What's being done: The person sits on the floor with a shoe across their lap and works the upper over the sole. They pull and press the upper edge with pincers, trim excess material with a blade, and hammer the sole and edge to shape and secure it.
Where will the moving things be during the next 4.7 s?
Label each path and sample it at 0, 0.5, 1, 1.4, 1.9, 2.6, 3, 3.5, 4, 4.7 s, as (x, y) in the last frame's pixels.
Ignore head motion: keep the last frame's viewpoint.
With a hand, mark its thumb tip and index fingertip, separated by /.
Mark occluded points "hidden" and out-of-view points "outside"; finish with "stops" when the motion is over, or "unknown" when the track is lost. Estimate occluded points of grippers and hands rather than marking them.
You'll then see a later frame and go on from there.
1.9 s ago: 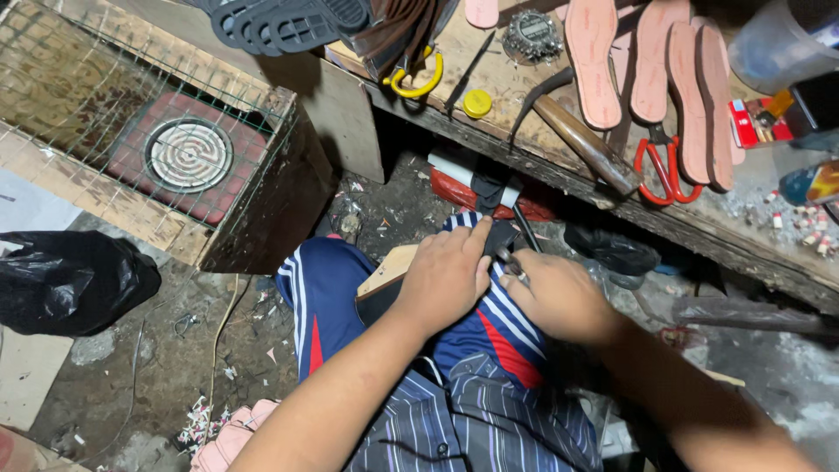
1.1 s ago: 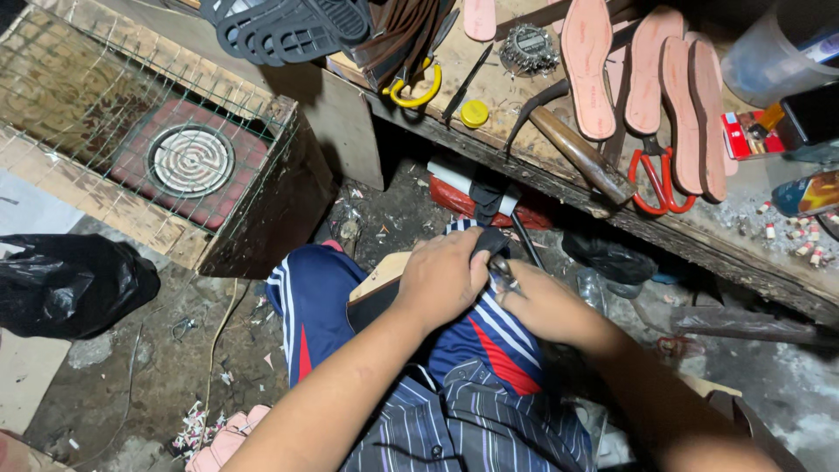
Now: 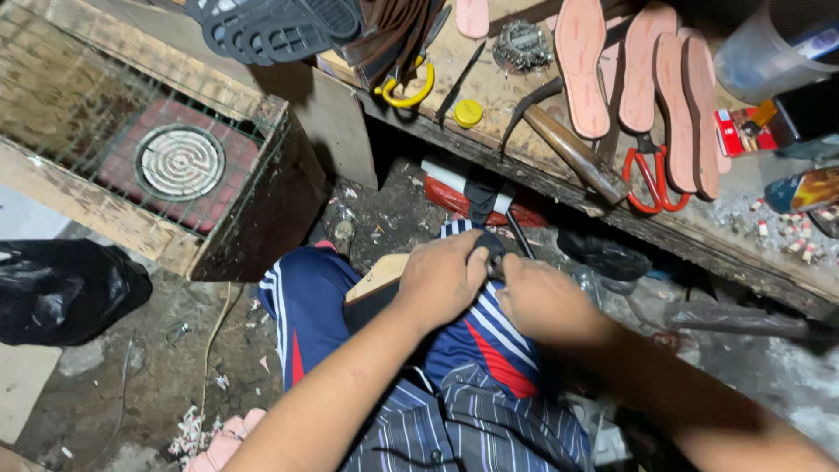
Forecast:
metal pincers with grey handles: (499, 270) (501, 277) (502, 284) (516, 283) (503, 280) (519, 293) (513, 294) (506, 295) (503, 291) (496, 300)
left hand: (483, 253)/(480, 239) (484, 252)/(485, 245) (489, 268)/(488, 253) (491, 279)/(484, 265) (486, 270)/(480, 256) (491, 290)/(488, 260) (487, 273)/(487, 247) (486, 287)/(488, 259) (481, 276)/(483, 252) (479, 281)/(488, 249)
right hand: (500, 296)/(510, 272) (501, 284)/(507, 275) (505, 297)/(515, 287) (511, 305)/(516, 289) (503, 295)/(509, 277) (511, 316)/(506, 300) (488, 311)/(499, 303) (493, 308)/(502, 301) (493, 313)/(494, 288) (471, 333)/(482, 328)

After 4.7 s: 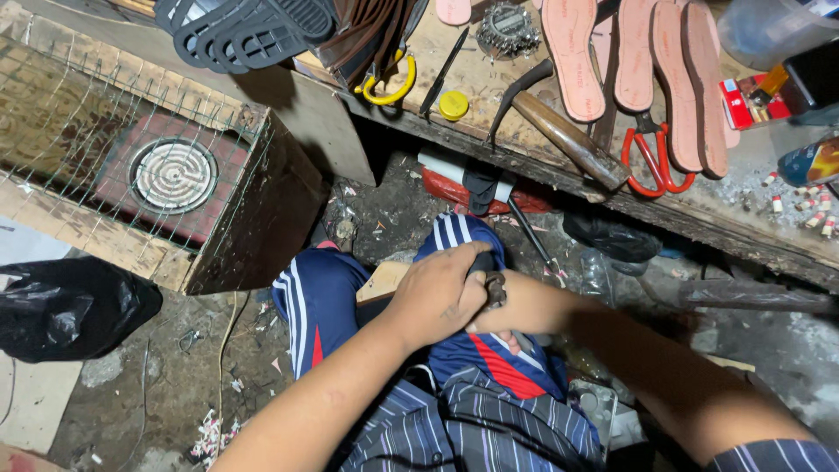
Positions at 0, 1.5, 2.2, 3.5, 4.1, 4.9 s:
black shoe on a wooden last: (404, 288) (429, 300) (432, 300) (384, 260) (417, 304) (357, 276)
metal pincers with grey handles: (498, 295) (512, 383) stops
wooden-handled cobbler's hammer: (562, 134) (560, 221) (478, 248) (538, 260) (456, 252) (508, 240)
left hand: (477, 279)/(486, 244) (399, 187)/(449, 216) (379, 191)/(455, 211) (409, 247)/(406, 203) (351, 216)/(404, 215) (384, 279)/(378, 230)
right hand: (474, 329)/(486, 324) (566, 271)/(547, 255) (504, 289)/(519, 276) (529, 288)/(521, 270) (481, 283)/(482, 260) (527, 272)/(526, 208)

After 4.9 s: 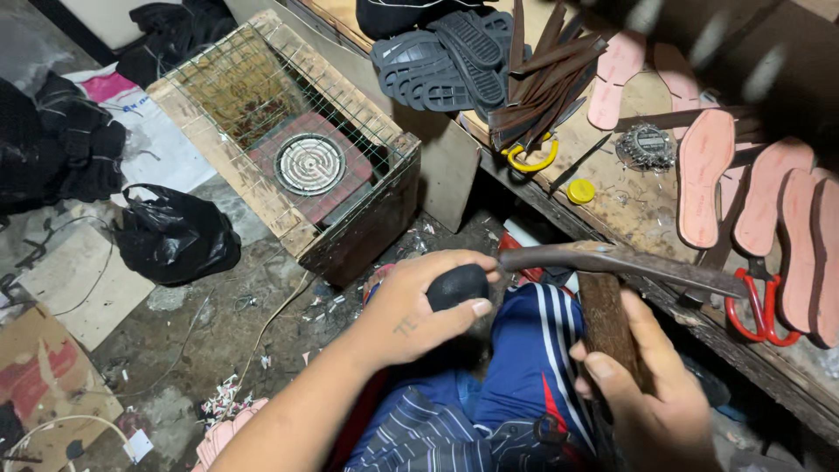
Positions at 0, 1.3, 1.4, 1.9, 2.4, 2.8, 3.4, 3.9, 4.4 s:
black shoe on a wooden last: (456, 299) (474, 309) (474, 310) (472, 303) (457, 309) (479, 328) (411, 311) (408, 314) (412, 352)
wooden-handled cobbler's hammer: (606, 321) (651, 361) (670, 359) (638, 329) (681, 249) (695, 268) stops
left hand: (480, 311)/(488, 268) (514, 334)/(523, 301) (519, 331)/(523, 296) (530, 319)/(521, 287) (455, 292)/(457, 251) (380, 268)/(452, 259) (395, 311)/(419, 282) (391, 330)/(411, 285) (390, 319)/(385, 246)
right hand: (598, 361)/(613, 302) (627, 396)/(655, 350) (643, 393)/(685, 362) (609, 360)/(629, 315) (668, 293)/(692, 262) (546, 339)/(532, 317) (569, 430)/(584, 402) (535, 416)/(528, 386) (451, 313)/(426, 301)

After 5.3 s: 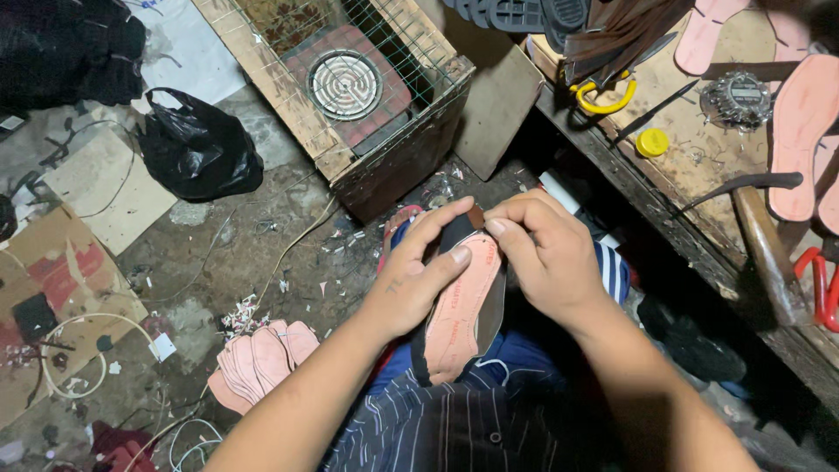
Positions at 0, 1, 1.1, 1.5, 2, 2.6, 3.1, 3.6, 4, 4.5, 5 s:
black shoe on a wooden last: (459, 302) (462, 294) (461, 294) (460, 293) (465, 292) (460, 292) (461, 255) (445, 274) (451, 243) (481, 269) (500, 296)
metal pincers with grey handles: (600, 408) (600, 408) (600, 408) (600, 408) (600, 408) (600, 408) (595, 395) (592, 387) (590, 382) (519, 353) (560, 378)
left hand: (470, 263)/(465, 204) (447, 225)/(444, 227) (448, 224)/(443, 229) (445, 222)/(436, 231) (453, 223)/(451, 211) (457, 225)/(446, 210) (483, 301)/(467, 190) (463, 322)/(443, 223) (455, 282)/(443, 191) (494, 300)/(476, 211) (514, 320)/(500, 254)
right hand: (496, 224)/(493, 216) (471, 204)/(478, 203) (467, 202)/(476, 201) (469, 211)/(477, 205) (480, 215)/(469, 208) (474, 206)/(468, 203) (495, 310)/(501, 283) (562, 391)/(567, 358) (566, 395)/(576, 360) (517, 396)/(493, 330) (551, 424)/(525, 356)

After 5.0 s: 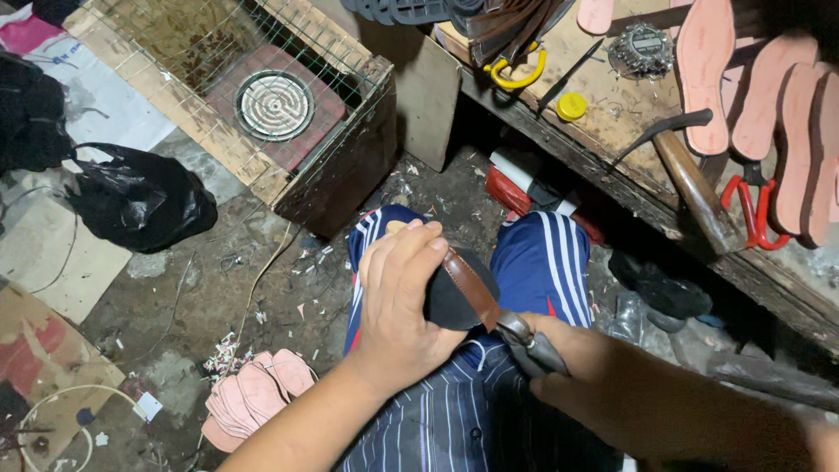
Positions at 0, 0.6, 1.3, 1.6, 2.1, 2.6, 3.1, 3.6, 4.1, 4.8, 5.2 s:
black shoe on a wooden last: (452, 283) (455, 277) (389, 175) (399, 193) (427, 202) (469, 200) (449, 243) (448, 248) (452, 247) (476, 280) (458, 291)
metal pincers with grey handles: (531, 349) (550, 332) (431, 187) (456, 260) (489, 267) (543, 291) (541, 316) (556, 334) (544, 385) hidden hidden
left hand: (474, 303)/(440, 243) (490, 297)/(476, 236) (399, 178)/(360, 101) (401, 220)/(371, 133) (435, 235)/(408, 142) (477, 237)/(472, 151) (528, 259)/(525, 226) (527, 275)/(535, 244) (533, 264)/(540, 227) (451, 231)/(460, 215) (457, 285)/(457, 246)
right hand: (526, 394)/(494, 335) (536, 364)/(543, 341) (412, 204)/(429, 167) (447, 284)/(430, 261) (494, 291)/(459, 270) (537, 284)/(505, 267) (542, 306)/(521, 299) (538, 320)/(530, 324) (533, 400)/(537, 366) (499, 299)/(509, 281) (503, 280)/(507, 237)

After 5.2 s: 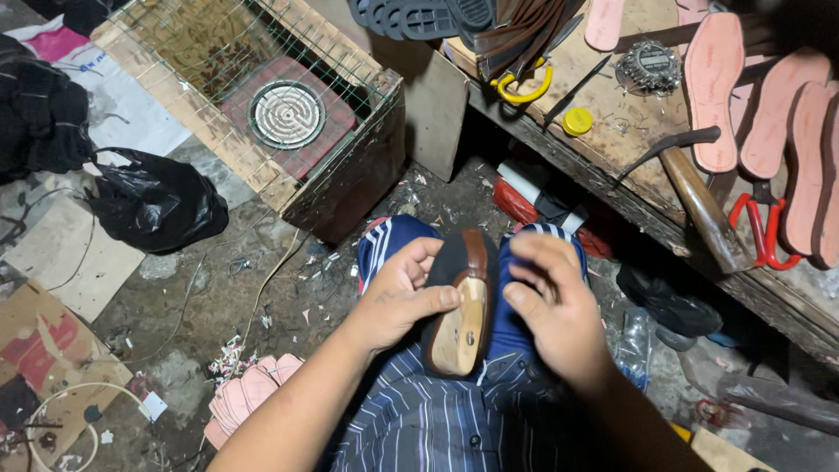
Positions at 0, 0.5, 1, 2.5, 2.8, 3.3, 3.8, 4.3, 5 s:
black shoe on a wooden last: (460, 302) (481, 345) (462, 305) (412, 264) (413, 267) (424, 275) (430, 275) (423, 277) (410, 245)
metal pincers with grey handles: hidden hidden hidden (539, 346) (473, 326) (492, 341) (515, 337) (492, 330) (468, 281)
left hand: (459, 296)/(461, 257) (479, 365)/(476, 316) (456, 294)/(452, 273) (423, 304)/(403, 208) (431, 301)/(405, 203) (449, 314)/(421, 214) (442, 317)/(452, 238) (442, 313)/(449, 248) (424, 279)/(409, 199)
right hand: (505, 292)/(510, 250) (508, 355)/(497, 303) (495, 283)/(494, 233) (528, 380)/(531, 321) (471, 354)/(440, 318) (487, 367)/(469, 351) (521, 365)/(494, 352) (494, 354)/(468, 354) (437, 282)/(458, 262)

